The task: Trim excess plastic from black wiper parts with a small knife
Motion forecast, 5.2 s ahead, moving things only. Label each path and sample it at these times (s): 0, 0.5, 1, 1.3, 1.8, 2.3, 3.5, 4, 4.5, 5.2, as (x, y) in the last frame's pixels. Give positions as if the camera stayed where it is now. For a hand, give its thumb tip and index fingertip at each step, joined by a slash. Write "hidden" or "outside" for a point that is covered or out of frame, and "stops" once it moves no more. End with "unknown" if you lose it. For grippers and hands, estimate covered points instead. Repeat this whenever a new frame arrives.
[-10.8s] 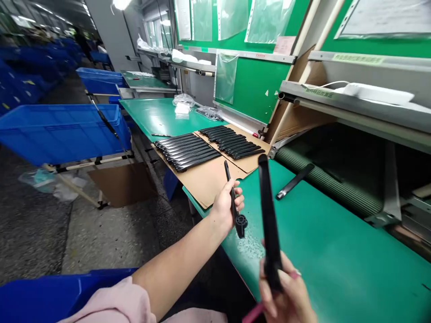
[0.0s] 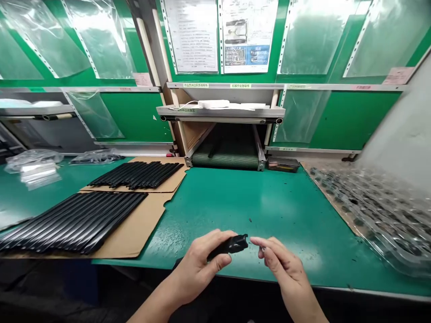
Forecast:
small knife with pink handle: (263, 249) (253, 268) (255, 264) (258, 255) (248, 262) (262, 266) (239, 257) (243, 276) (244, 282) (243, 274)
black plastic wiper part: (215, 250) (218, 263) (212, 266) (204, 247) (193, 243) (221, 237) (203, 233) (213, 239) stops
left hand: (230, 257)/(238, 239) (229, 271)/(242, 256) (232, 274)/(241, 257) (222, 252)/(228, 241) (213, 243)/(225, 241) (237, 249)/(248, 241) (210, 217)/(208, 225) (222, 224)/(217, 233) (218, 221)/(214, 230) (207, 225)/(220, 221)
right hand: (264, 249)/(251, 237) (256, 269)/(244, 249) (255, 264)/(243, 249) (257, 256)/(246, 241) (247, 261)/(237, 242) (252, 259)/(251, 242) (233, 263)/(231, 259) (211, 301)/(233, 289) (213, 300)/(234, 294) (213, 302)/(234, 286)

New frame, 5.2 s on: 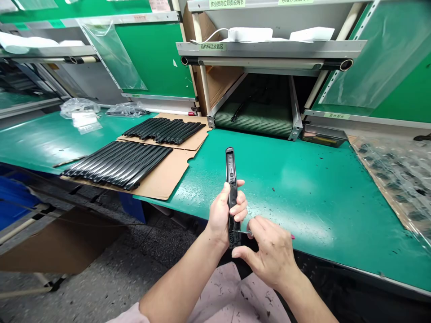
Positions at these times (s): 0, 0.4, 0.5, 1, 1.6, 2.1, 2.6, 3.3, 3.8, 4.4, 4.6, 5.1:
small knife with pink handle: (264, 235) (268, 239) (269, 241) (267, 247) (276, 238) (280, 250) (278, 262) (271, 251) (264, 241) (287, 244) (272, 225) (256, 246)
black plastic wiper part: (233, 197) (232, 197) (233, 197) (225, 191) (240, 205) (241, 204) (242, 201) (240, 199) (243, 206) (238, 214) (232, 204) (231, 206)
left hand: (229, 184)/(243, 182) (229, 183)/(242, 182) (229, 183)/(242, 182) (223, 178)/(233, 192) (239, 187)/(244, 207) (244, 189)/(247, 211) (245, 189)/(247, 211) (235, 183)/(255, 183) (240, 186)/(254, 187) (233, 190)/(246, 191) (228, 185)/(238, 184) (238, 185)/(238, 189)
right hand: (233, 251)/(252, 242) (236, 249)/(256, 246) (236, 249)/(256, 249) (258, 246)/(253, 235) (263, 239)/(264, 228) (259, 243)/(258, 233) (259, 247)/(257, 262) (259, 244)/(249, 240) (256, 243)/(258, 239) (268, 245)/(259, 241) (267, 231)/(265, 221) (251, 249)/(246, 237)

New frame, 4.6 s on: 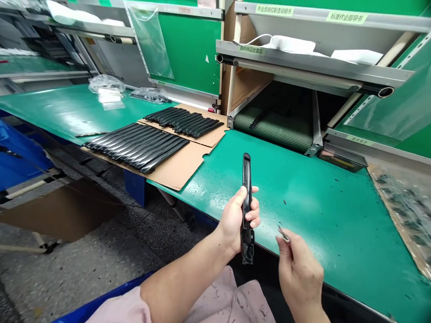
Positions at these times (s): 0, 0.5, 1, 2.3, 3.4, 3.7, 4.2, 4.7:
small knife with pink handle: (287, 239) (269, 256) (279, 248) (291, 232) (273, 255) (286, 235) (338, 204) (360, 252)
black plastic wiper part: (247, 208) (247, 210) (245, 210) (252, 202) (252, 217) (258, 232) (279, 235) (269, 214)
left hand: (246, 188)/(257, 190) (259, 191)/(256, 194) (253, 191)/(246, 202) (253, 187)/(257, 197) (260, 189)/(259, 207) (267, 200)/(262, 222) (293, 254)/(276, 253) (252, 215)/(259, 215)
right hand: (281, 243)/(280, 232) (262, 258)/(260, 245) (264, 237)/(263, 243) (295, 236)/(286, 237) (266, 254)/(266, 241) (280, 235)/(281, 223) (341, 204)/(321, 198) (335, 238)/(327, 254)

